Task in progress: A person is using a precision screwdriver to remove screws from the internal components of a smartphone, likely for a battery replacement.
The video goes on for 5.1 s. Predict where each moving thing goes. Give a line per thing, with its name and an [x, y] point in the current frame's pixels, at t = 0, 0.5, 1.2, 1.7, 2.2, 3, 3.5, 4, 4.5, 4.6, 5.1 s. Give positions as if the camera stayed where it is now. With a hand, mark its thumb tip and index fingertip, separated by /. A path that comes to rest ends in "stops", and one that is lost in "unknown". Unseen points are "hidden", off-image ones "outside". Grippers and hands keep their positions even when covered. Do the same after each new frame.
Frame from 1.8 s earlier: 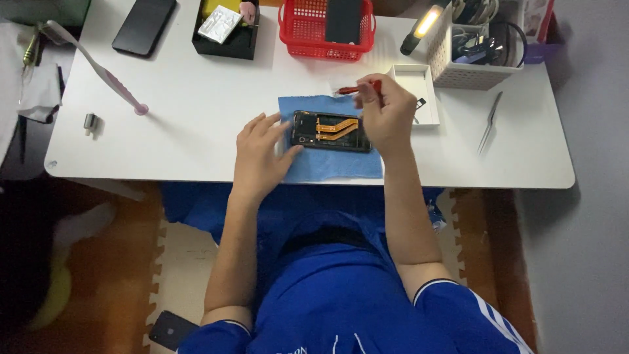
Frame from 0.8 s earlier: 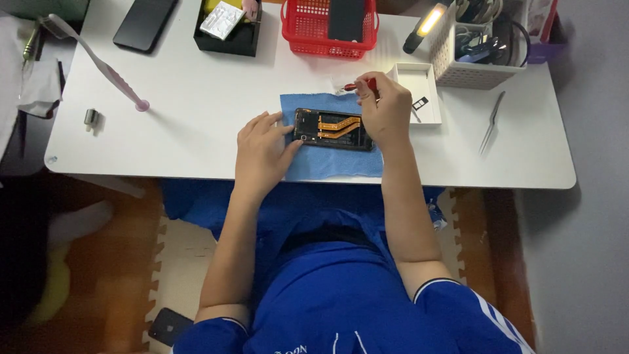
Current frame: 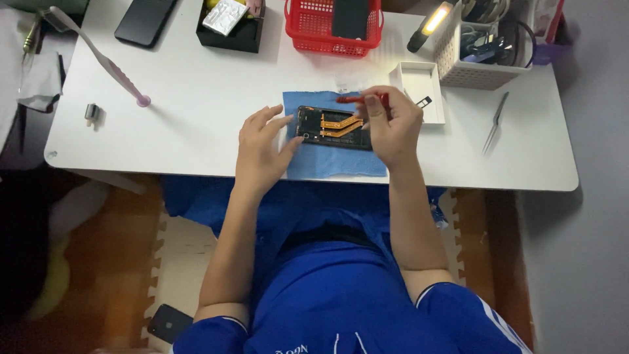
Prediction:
red precision screwdriver: [358, 99] [329, 123] [328, 125] [364, 155] [372, 169] [375, 176] [369, 164] [324, 119] [308, 111] stops
left hand: [299, 138]/[293, 118] [297, 136]/[291, 120] [288, 132]/[286, 127] [309, 173]/[299, 168] [320, 188]/[305, 184] [321, 183]/[313, 177] [319, 174]/[305, 151] [293, 160]/[285, 137] [290, 162]/[290, 149] stops
right hand: [368, 93]/[362, 96] [342, 117]/[334, 120] [349, 119]/[336, 120] [415, 148]/[376, 147] [421, 166]/[387, 165] [413, 177]/[389, 175] [412, 163]/[381, 161] [331, 98]/[325, 113] [307, 94]/[309, 108] [307, 94]/[308, 106] [301, 103]/[306, 108]

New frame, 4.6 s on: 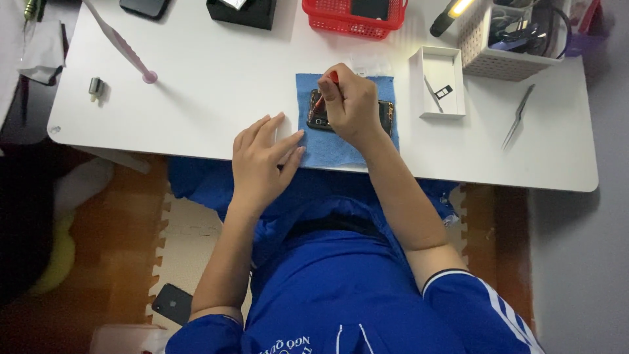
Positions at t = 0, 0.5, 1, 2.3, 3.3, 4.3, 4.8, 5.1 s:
red precision screwdriver: [322, 95] [319, 98] [322, 95] [315, 86] [323, 90] [397, 34] [378, 53] [384, 50]
left hand: [301, 149]/[301, 136] [300, 148]/[301, 137] [324, 116]/[312, 108] [316, 111]/[315, 104] [330, 126]/[328, 102] [317, 114]/[311, 78] [313, 106]/[315, 90] [312, 107]/[315, 92]
right hand: [323, 77]/[323, 91] [317, 86]/[321, 93] [314, 92]/[305, 77] [306, 86]/[301, 58] [313, 89]/[307, 88] [414, 12]/[401, 23] [383, 35]/[381, 46] [392, 31]/[386, 44]

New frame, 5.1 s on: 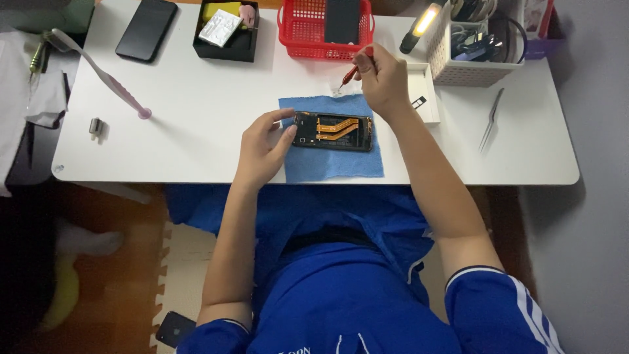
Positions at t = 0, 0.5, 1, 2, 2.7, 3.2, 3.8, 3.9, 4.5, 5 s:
red precision screwdriver: [354, 71] [367, 78] [372, 111] [398, 184] [401, 199] [414, 151] [391, 96] stops
left hand: [292, 128]/[295, 113] [320, 132]/[316, 109] [342, 136]/[340, 125] [320, 183]/[325, 175] [328, 181]/[329, 177] [353, 170]/[349, 129] [347, 156]/[344, 147] stops
right hand: [358, 54]/[356, 65] [382, 61]/[369, 71] [403, 89]/[380, 102] [450, 204]/[413, 183] [438, 225]/[412, 200] [455, 168]/[427, 151] [403, 76]/[396, 89] stops

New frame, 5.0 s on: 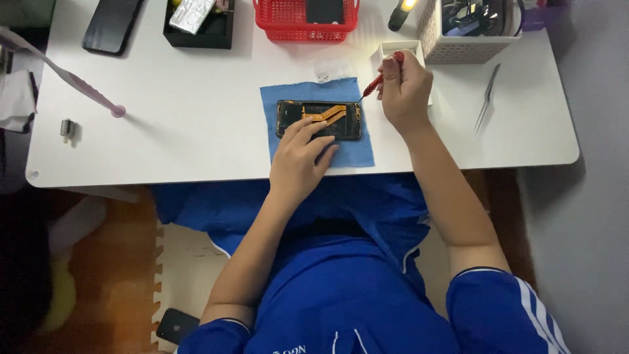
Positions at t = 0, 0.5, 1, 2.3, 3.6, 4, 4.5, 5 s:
red precision screwdriver: [378, 80] [378, 80] [377, 81] [358, 122] [358, 123] [358, 124] [354, 127] [378, 79]
left hand: [335, 146]/[331, 138] [336, 147]/[331, 138] [335, 146]/[331, 139] [329, 139]/[326, 134] [329, 138]/[326, 136] [328, 139]/[325, 136] [338, 146]/[322, 119] [336, 146]/[318, 119]
right hand: [388, 59]/[383, 72] [388, 61]/[382, 73] [389, 61]/[382, 74] [384, 110]/[363, 116] [384, 111]/[362, 119] [385, 112]/[363, 121] [377, 116]/[359, 123] [392, 56]/[385, 70]

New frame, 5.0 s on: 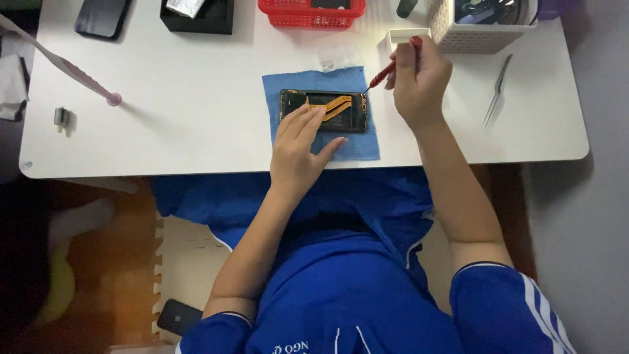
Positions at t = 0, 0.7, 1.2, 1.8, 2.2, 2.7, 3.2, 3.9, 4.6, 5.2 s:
red precision screwdriver: [388, 69] [385, 69] [384, 70] [322, 75] [318, 75] [352, 51] [370, 61] [369, 64] [379, 62] [377, 68]
left hand: [342, 138]/[324, 110] [337, 132]/[326, 116] [336, 133]/[326, 119] [319, 110]/[315, 95] [299, 73]/[300, 68] [347, 28]/[356, 24] [375, 45]/[381, 24] [375, 43]/[382, 25] [389, 58]/[393, 40] [389, 67]/[390, 58]
right hand: [403, 44]/[395, 59] [397, 45]/[391, 59] [392, 49]/[388, 61] [372, 54]/[368, 55] [364, 43]/[362, 47] [350, 63]/[347, 51] [363, 70]/[364, 66] [366, 70]/[366, 68] [363, 74]/[371, 76] [393, 71]/[388, 39]

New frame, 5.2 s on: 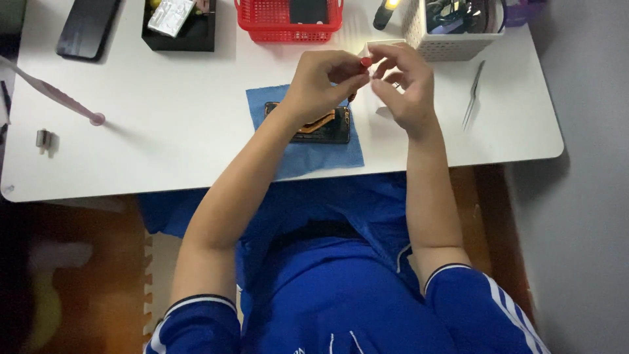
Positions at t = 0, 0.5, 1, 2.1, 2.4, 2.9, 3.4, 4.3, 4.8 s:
red precision screwdriver: [358, 79] [356, 83] [352, 86] [354, 87] [354, 89] [356, 92] [357, 89] [355, 94] [353, 88]
left hand: [369, 77]/[370, 69] [362, 90]/[345, 95] [360, 102]/[372, 74] [369, 105]/[351, 95] [367, 106]/[379, 81] [359, 103]/[357, 104] [361, 102]/[348, 101] [358, 112]/[362, 105] [365, 107]/[356, 96]
right hand: [373, 81]/[367, 51] [356, 61]/[359, 58] [350, 58]/[353, 58] [358, 61]/[361, 70] [361, 59]/[363, 70] [357, 64]/[360, 72] [359, 64]/[363, 72] [352, 68]/[357, 71] [354, 69]/[352, 69]

